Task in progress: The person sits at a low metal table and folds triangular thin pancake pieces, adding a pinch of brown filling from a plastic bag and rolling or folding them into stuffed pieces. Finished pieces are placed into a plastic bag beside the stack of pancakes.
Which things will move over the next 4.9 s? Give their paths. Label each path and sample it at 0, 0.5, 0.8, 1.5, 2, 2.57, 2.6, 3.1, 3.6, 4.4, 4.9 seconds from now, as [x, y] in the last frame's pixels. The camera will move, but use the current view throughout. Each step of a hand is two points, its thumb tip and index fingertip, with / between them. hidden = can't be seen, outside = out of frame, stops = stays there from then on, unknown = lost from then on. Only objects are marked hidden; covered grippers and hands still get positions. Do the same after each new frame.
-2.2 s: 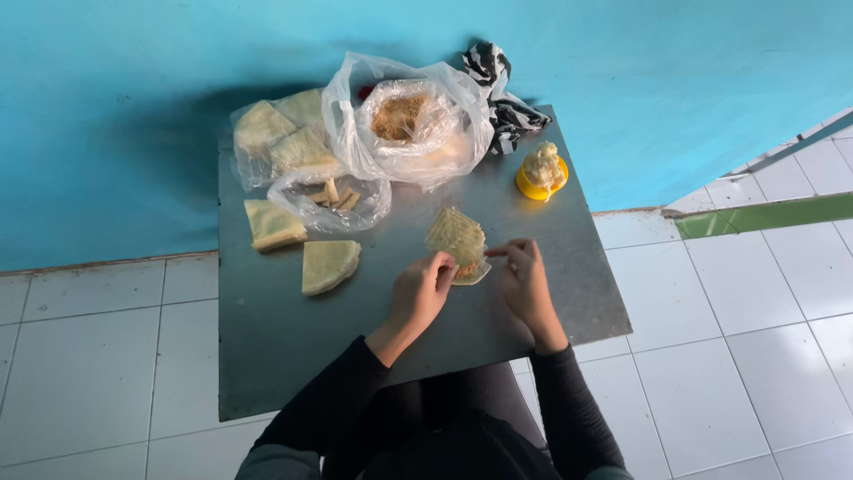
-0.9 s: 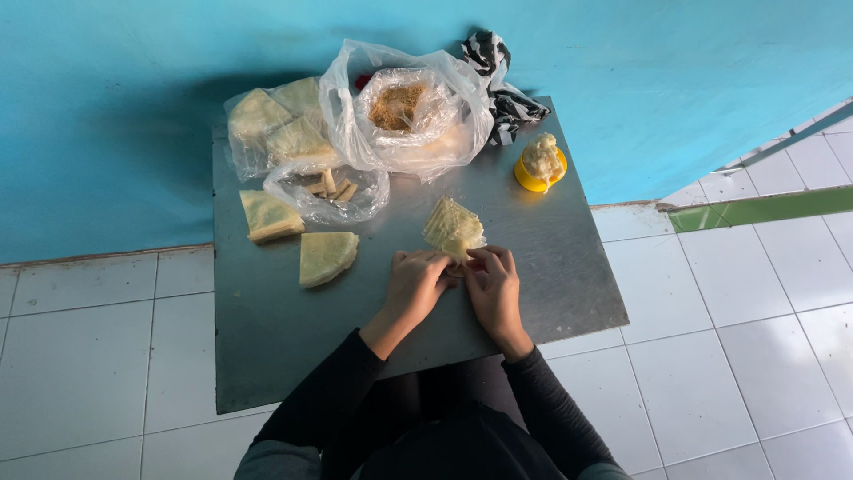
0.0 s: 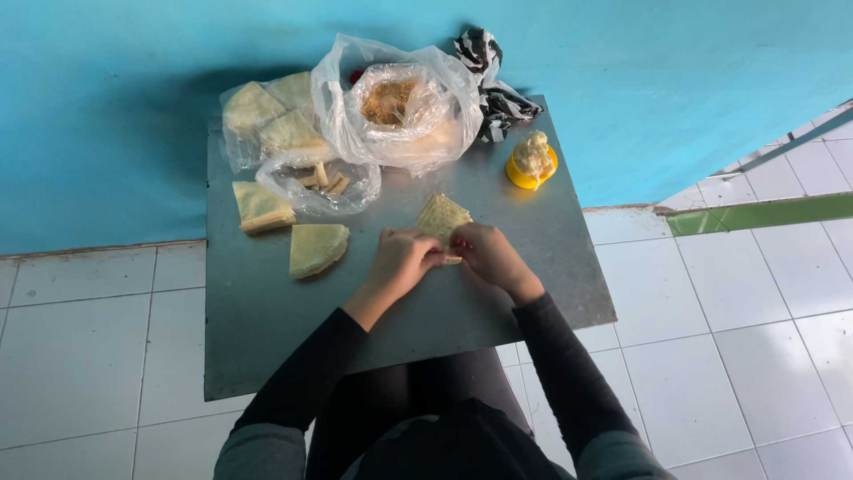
thin triangular pancake piece: [448, 247] [446, 241] [444, 234] [441, 204] [397, 196] [338, 184] [340, 186] hidden hidden hidden hidden
small clear plastic spoon: hidden hidden hidden hidden hidden hidden hidden [409, 96] [414, 107] [410, 116] [453, 186]
left hand: [443, 260]/[436, 255] [444, 247]/[440, 242] [440, 243]/[429, 240] [431, 197]/[418, 194] [421, 197]/[416, 200] [347, 191]/[334, 177] [354, 195]/[340, 181] [441, 255]/[425, 247] [442, 248]/[434, 246] [435, 249]/[424, 230] [439, 247]/[429, 231]
right hand: [450, 252]/[454, 246] [456, 245]/[459, 237] [452, 238]/[460, 232] [452, 196]/[466, 188] [464, 244]/[457, 230] [425, 148]/[407, 124] [421, 148]/[402, 125] [421, 81]/[425, 84] [433, 101]/[426, 103] [452, 101]/[440, 104] [500, 180]/[489, 179]

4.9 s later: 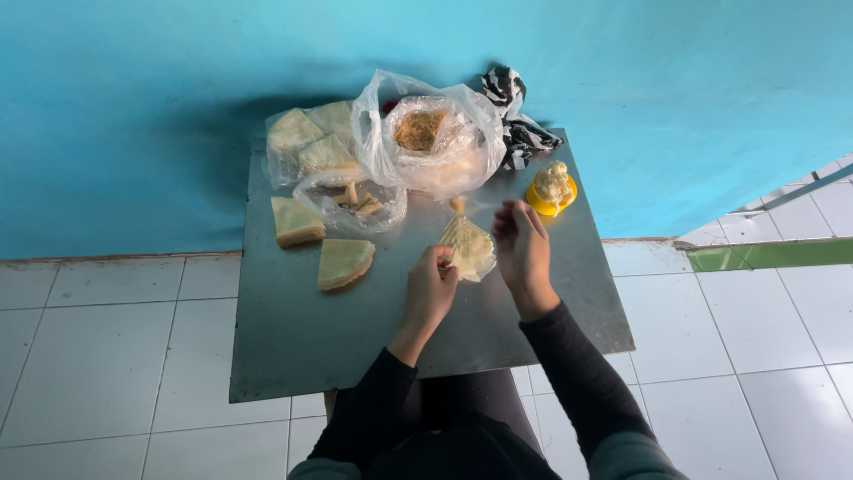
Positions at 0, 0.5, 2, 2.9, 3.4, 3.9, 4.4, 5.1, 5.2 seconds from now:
small clear plastic spoon: [473, 209] [480, 262] hidden hidden hidden hidden hidden hidden hidden
left hand: [458, 267]/[449, 251] [451, 264]/[442, 250] [461, 269]/[460, 268] [460, 276]/[462, 275] [462, 260]/[459, 258] stops
right hand: [519, 205]/[508, 204] [518, 253]/[506, 252] [494, 235]/[495, 218] [476, 274]/[475, 257] [468, 258]/[467, 254] [474, 259]/[471, 254] [464, 264]/[470, 257] [470, 259]/[468, 254] [466, 257]/[467, 253]

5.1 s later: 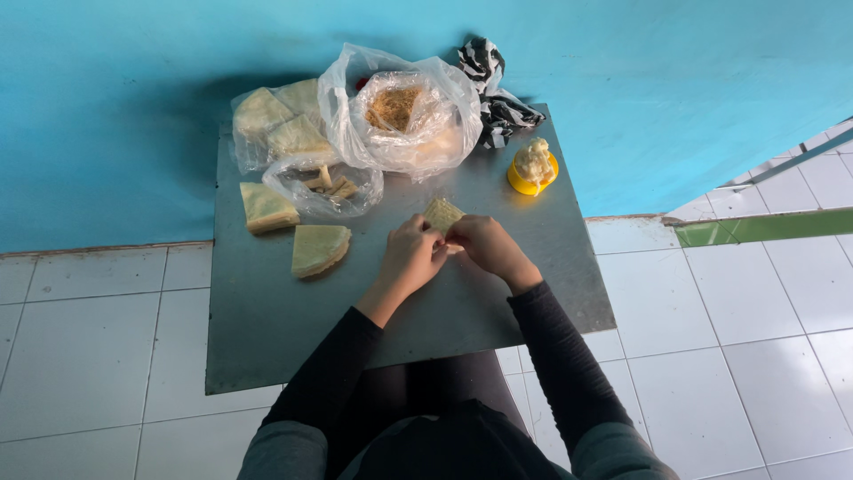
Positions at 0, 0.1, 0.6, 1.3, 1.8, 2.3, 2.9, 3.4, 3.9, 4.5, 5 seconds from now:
thin triangular pancake piece: [448, 239] [447, 240] [444, 238] [438, 240] [446, 235] [445, 235] [445, 233] [446, 232] stops
left hand: [443, 249]/[439, 244] [440, 244]/[440, 242] [443, 244]/[438, 239] [431, 233]/[432, 231] [441, 239]/[439, 235] [438, 235]/[435, 234] [442, 249]/[441, 239] [440, 236]/[440, 234] [439, 227]/[438, 226] [438, 227]/[431, 225] [440, 245]/[440, 231]
right hand: [452, 242]/[450, 237] [449, 240]/[450, 236] [444, 238]/[449, 235] [434, 237]/[446, 239] [451, 235]/[452, 232] [452, 235]/[450, 232] [453, 245]/[452, 236] [451, 237]/[452, 233] [450, 246]/[454, 227] [446, 231]/[458, 222] [449, 238]/[453, 231]

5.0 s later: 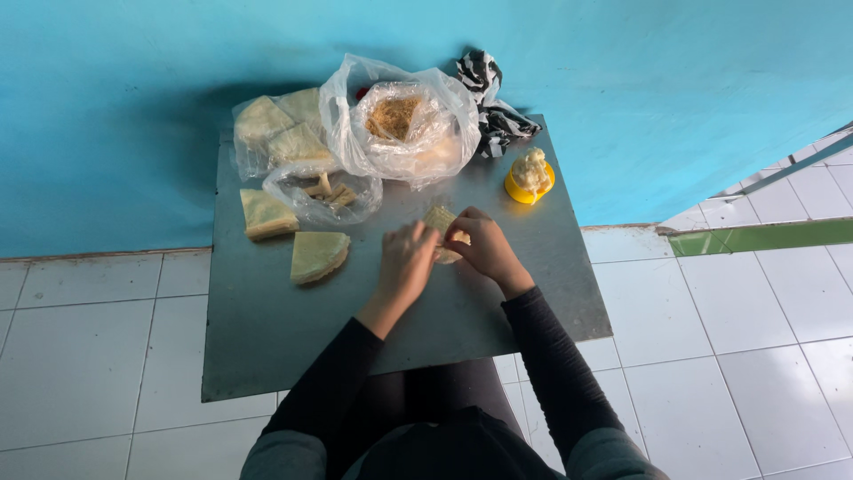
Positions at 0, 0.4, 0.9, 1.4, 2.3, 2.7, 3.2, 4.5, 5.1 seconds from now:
thin triangular pancake piece: [445, 233] [443, 234] [447, 212] [448, 202] hidden hidden hidden hidden hidden
thin triangular pancake piece with holes: hidden hidden hidden hidden [425, 241] [481, 221] [487, 255] stops
thin triangular pancake piece: hidden hidden hidden hidden hidden [448, 239] [451, 240] [423, 284] [425, 284]
left hand: [438, 252]/[437, 238] [440, 273]/[448, 254] [437, 275]/[449, 260] [444, 273]/[448, 260] [427, 251]/[425, 249] [432, 251]/[424, 246] [445, 237]/[437, 233] [409, 286]/[399, 275] [416, 289]/[411, 281]
right hand: [447, 245]/[450, 238] [445, 243]/[445, 236] [445, 204]/[453, 195] [454, 195]/[450, 197] [436, 266]/[440, 251] [499, 209]/[494, 205] [450, 257]/[461, 234] [426, 165]/[424, 138] [425, 107]/[422, 106]

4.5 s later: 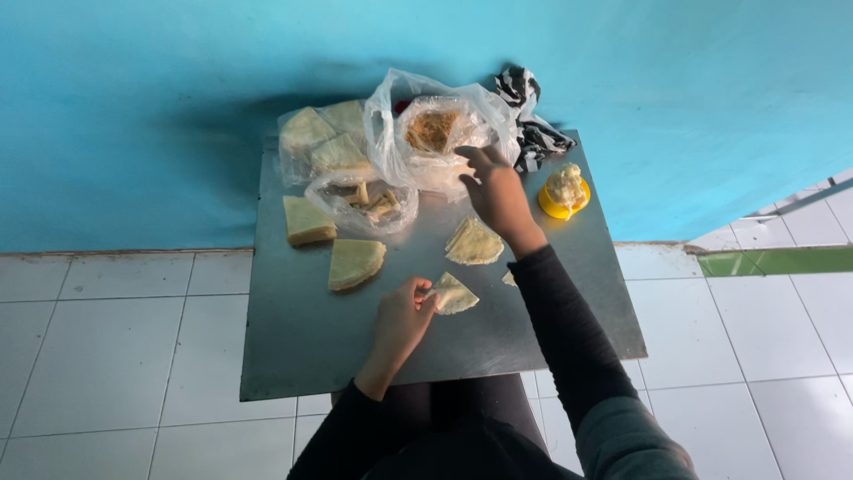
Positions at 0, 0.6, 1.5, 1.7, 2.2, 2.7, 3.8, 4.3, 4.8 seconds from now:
small clear plastic spoon: hidden [446, 126] [458, 194] [467, 269] [458, 298] [476, 298] hidden hidden hidden
left hand: [438, 296]/[428, 284] [445, 299]/[441, 291] [437, 297]/[432, 288] [434, 296]/[430, 285] [430, 296]/[425, 284] [424, 296]/[430, 287] [433, 309]/[437, 297] [434, 315]/[433, 297] [440, 298]/[435, 286]
right hand: [461, 177]/[461, 151] [461, 121]/[458, 120] [508, 200]/[497, 199] [512, 265]/[500, 265] [488, 307]/[482, 302] [504, 316]/[499, 311] [460, 303]/[463, 292] [443, 308]/[442, 296] [448, 294]/[450, 286]

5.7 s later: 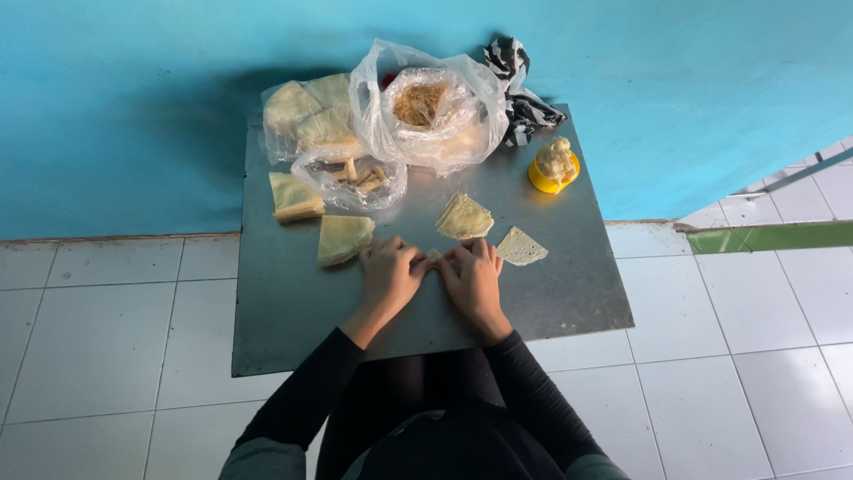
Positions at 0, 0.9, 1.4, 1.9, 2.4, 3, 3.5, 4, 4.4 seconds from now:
thin triangular pancake piece with holes: [521, 248] [521, 248] [514, 239] [441, 263] [456, 260] [443, 270] stops
thin triangular pancake piece: [433, 259] [433, 252] [437, 242] [374, 178] hidden hidden hidden hidden hidden
small clear plastic spoon: hidden hidden hidden hidden [426, 112] [440, 109] [453, 150] [459, 264] [455, 272]
left hand: [429, 265]/[421, 259] [430, 249]/[419, 245] [438, 243]/[430, 239] [383, 184]/[368, 170] [444, 264]/[434, 262] [432, 278]/[424, 269] [426, 277]/[418, 268] [422, 274]/[416, 264] [422, 272]/[415, 262]
right hand: [442, 264]/[447, 260] [440, 249]/[446, 242] [494, 263]/[502, 251] [437, 233]/[442, 214] [435, 117]/[430, 110] [465, 105]/[457, 107] [504, 155]/[488, 156] [498, 256]/[484, 258] [491, 273]/[479, 274]

